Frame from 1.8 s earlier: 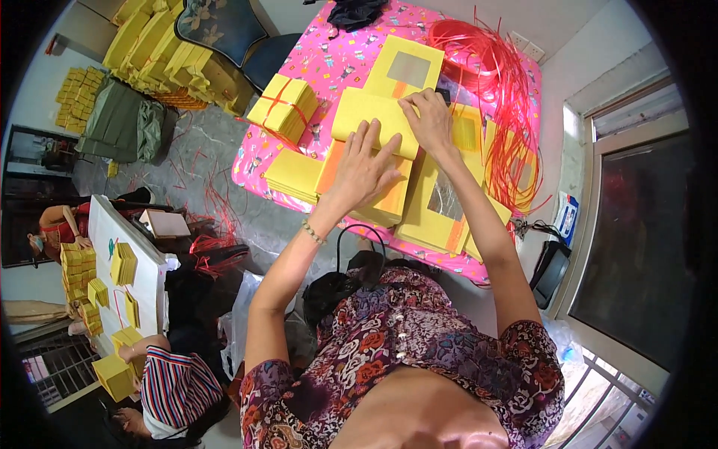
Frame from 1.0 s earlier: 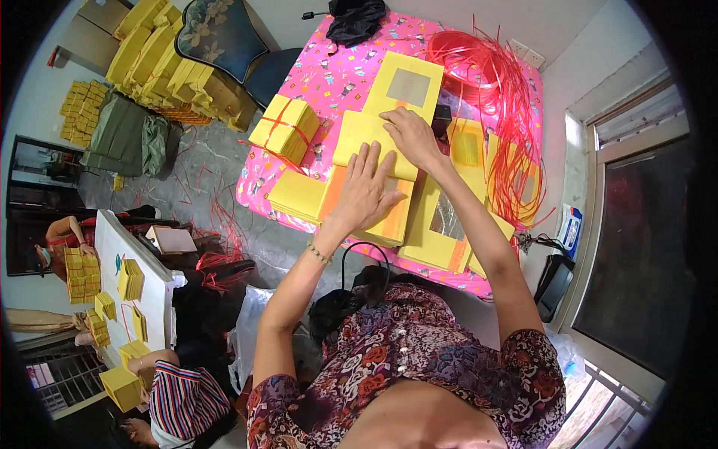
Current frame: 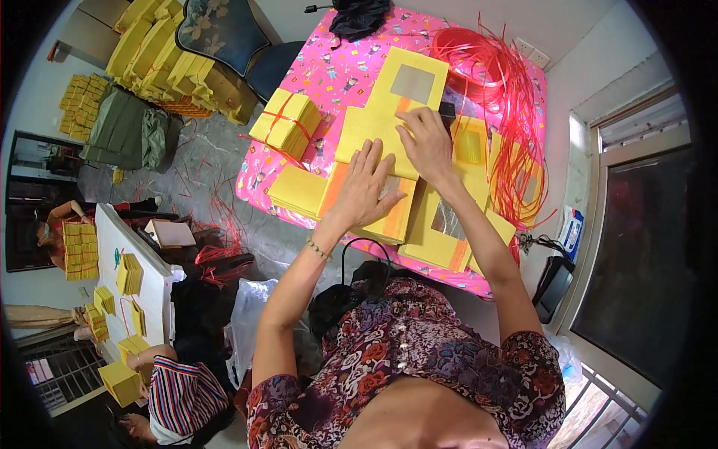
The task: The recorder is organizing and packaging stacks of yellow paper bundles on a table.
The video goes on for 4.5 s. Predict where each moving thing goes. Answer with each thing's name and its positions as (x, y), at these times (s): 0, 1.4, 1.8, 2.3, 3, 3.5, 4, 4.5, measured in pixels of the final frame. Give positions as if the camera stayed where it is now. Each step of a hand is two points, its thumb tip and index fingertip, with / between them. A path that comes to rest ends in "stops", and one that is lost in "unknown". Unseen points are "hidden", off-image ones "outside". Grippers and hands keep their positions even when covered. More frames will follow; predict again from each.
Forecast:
left hand: (402, 193)/(389, 155) (396, 196)/(387, 155) (391, 203)/(378, 165) (391, 198)/(379, 162) (385, 196)/(371, 161) (384, 198)/(371, 161) (382, 197)/(377, 163) (384, 196)/(377, 164)
right hand: (400, 128)/(401, 117) (396, 169)/(402, 165) (398, 173)/(406, 169) (385, 160)/(393, 160) (399, 168)/(401, 166) (401, 170)/(403, 168) (390, 164)/(392, 156) (392, 167)/(393, 155)

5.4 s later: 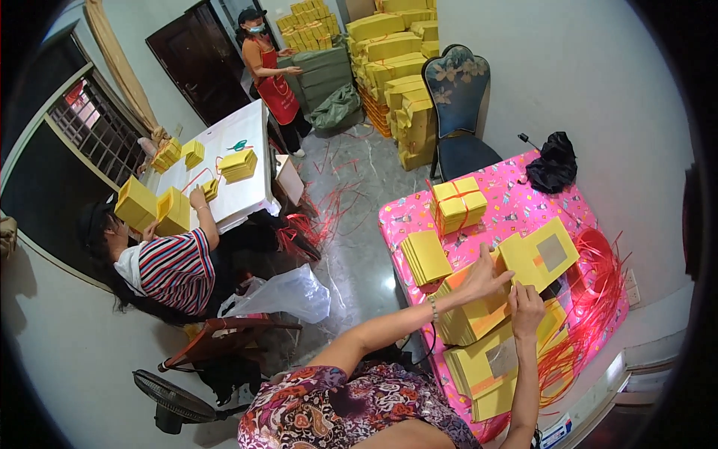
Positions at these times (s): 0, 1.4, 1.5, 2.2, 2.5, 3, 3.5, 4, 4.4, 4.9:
folded yellow paper sheet: (517, 266) (426, 218) (432, 214) (434, 259) (429, 263) (431, 267) (436, 264) (434, 264) (434, 254) (434, 254)
yellow paper sheet with foil patch and orange stripes: (482, 305) (482, 305) (482, 305) (482, 305) (482, 305) (482, 305) (482, 305) (482, 305) (482, 305) (498, 291)
left hand: (510, 273)/(491, 250) (412, 229)/(410, 215) (416, 221)/(414, 213) (424, 259)/(416, 258) (421, 265)/(410, 259) (423, 268)/(409, 257) (430, 278)/(422, 250) (431, 281)/(419, 248) (438, 250)/(434, 228) (453, 306)/(469, 292)
right hand: (514, 289)/(518, 283) (452, 222)/(453, 214) (452, 221)/(456, 218) (448, 266)/(454, 266) (447, 270)/(449, 270) (437, 277)/(447, 273) (435, 288)/(441, 272) (443, 233)/(449, 223) (513, 263)/(513, 252) (465, 329)/(481, 313)

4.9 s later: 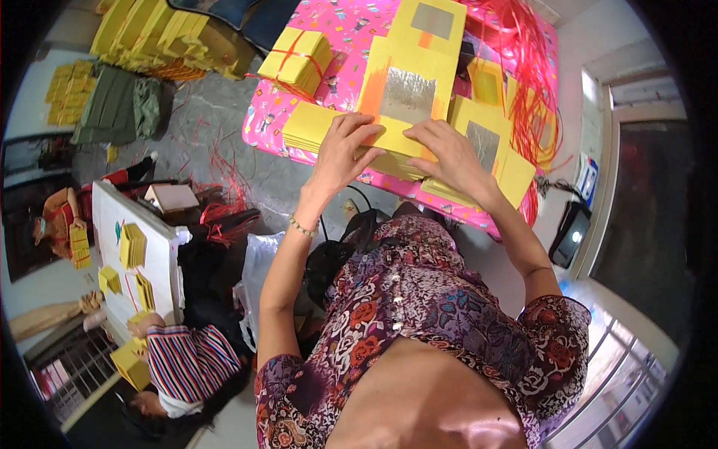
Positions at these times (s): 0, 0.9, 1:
yellow paper sheet with foil patch and orange stripes: (406, 99) (391, 94) (391, 94)
left hand: (378, 153)/(378, 127) (272, 174)/(272, 156) (266, 178)/(266, 160)
right hand: (412, 163)/(411, 135) (339, 140)/(337, 122) (320, 142)/(317, 125)

